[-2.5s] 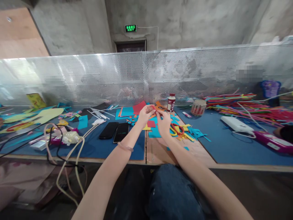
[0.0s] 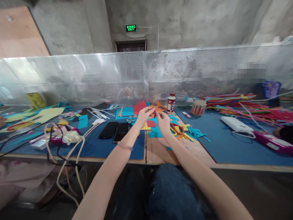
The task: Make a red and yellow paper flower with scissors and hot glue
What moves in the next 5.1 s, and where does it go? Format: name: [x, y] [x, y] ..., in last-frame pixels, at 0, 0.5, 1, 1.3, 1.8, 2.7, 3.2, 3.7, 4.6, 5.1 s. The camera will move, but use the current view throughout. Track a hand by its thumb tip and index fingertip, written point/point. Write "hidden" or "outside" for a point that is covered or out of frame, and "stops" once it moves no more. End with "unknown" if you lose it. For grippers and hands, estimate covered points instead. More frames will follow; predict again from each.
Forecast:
folded red paper petal: [155, 111] [154, 113] [154, 114] [154, 114] [155, 113] [157, 114] [157, 114] [157, 115] [140, 125] [141, 131]
left hand: [155, 109]/[155, 109] [154, 110]/[155, 110] [155, 111]/[155, 111] [154, 110]/[155, 111] [155, 111]/[156, 112] [157, 116]/[156, 111] [156, 115]/[155, 112] [158, 115]/[158, 115] [140, 125]/[139, 124] [141, 132]/[140, 129]
right hand: [157, 112]/[155, 114] [157, 113]/[155, 114] [157, 113]/[154, 114] [156, 113]/[154, 114] [156, 114]/[154, 115] [159, 112]/[158, 114] [159, 112]/[157, 113] [159, 113]/[158, 114] [143, 123]/[142, 125] [144, 126]/[142, 128]

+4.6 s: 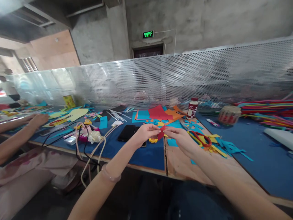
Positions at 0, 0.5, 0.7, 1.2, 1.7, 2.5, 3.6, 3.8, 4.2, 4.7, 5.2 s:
folded red paper petal: [162, 133] [162, 139] [163, 140] [161, 138] [160, 132] [160, 135] [161, 136] [160, 135] stops
left hand: [162, 132]/[160, 131] [162, 140]/[160, 136] [162, 141]/[160, 136] [160, 139]/[158, 133] [159, 133]/[158, 131] [160, 137]/[159, 135] [161, 136]/[159, 136] [160, 135]/[158, 135] stops
right hand: [165, 131]/[163, 132] [166, 134]/[163, 135] [163, 136]/[161, 138] [163, 135]/[161, 136] [165, 125]/[160, 129] [163, 131]/[163, 133] [164, 131]/[161, 131] [163, 132]/[162, 129] [163, 131]/[161, 130] [163, 131]/[161, 130] [161, 132]/[159, 130]

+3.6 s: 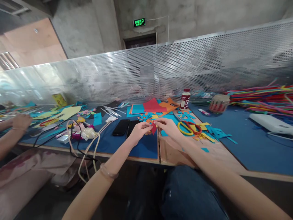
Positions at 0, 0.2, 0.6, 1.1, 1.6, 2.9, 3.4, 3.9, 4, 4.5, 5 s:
right hand: [155, 122]/[154, 123] [155, 123]/[154, 121] [155, 122]/[154, 122] [155, 122]/[154, 122] [153, 124]/[151, 122] [152, 125]/[152, 123] [154, 124]/[152, 122] [153, 127]/[151, 125] [153, 128]/[151, 126] [154, 128]/[153, 128] [153, 130]/[154, 130]

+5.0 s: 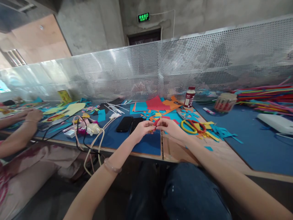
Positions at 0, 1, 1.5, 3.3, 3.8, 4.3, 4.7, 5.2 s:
folded red paper petal: [156, 124] [157, 125] [157, 124] [159, 122] [162, 116] [160, 124] [162, 120] [163, 120]
right hand: [157, 127]/[158, 127] [157, 128]/[158, 125] [158, 125]/[155, 118] [160, 122]/[166, 127] [161, 117]/[164, 118] [167, 119]/[162, 120] [168, 116]/[161, 114] [164, 115]/[162, 113]

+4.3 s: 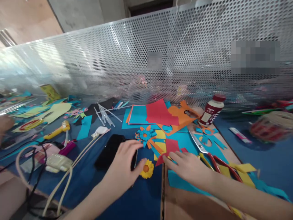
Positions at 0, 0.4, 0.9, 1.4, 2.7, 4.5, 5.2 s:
folded red paper petal: [161, 159] [165, 158] [167, 155] [167, 156] [164, 158] [164, 193] [164, 193]
yellow paper flower: [146, 169] [147, 169] [151, 171] [159, 165] [159, 170] [151, 167] [151, 167]
small red paper square: [172, 146] [172, 146] [172, 146] [172, 146] [172, 146] [172, 147] [180, 139]
left hand: [143, 159]/[144, 149] [150, 162]/[147, 161] [158, 172]/[151, 164] [161, 165]/[161, 156] [164, 169]/[158, 169] [154, 152]/[152, 153] [152, 149]/[154, 149]
right hand: [173, 161]/[165, 158] [176, 159]/[163, 152] [168, 154]/[166, 145] [168, 153]/[168, 154] [165, 154]/[164, 161] [177, 156]/[174, 153] [194, 143]/[191, 141]

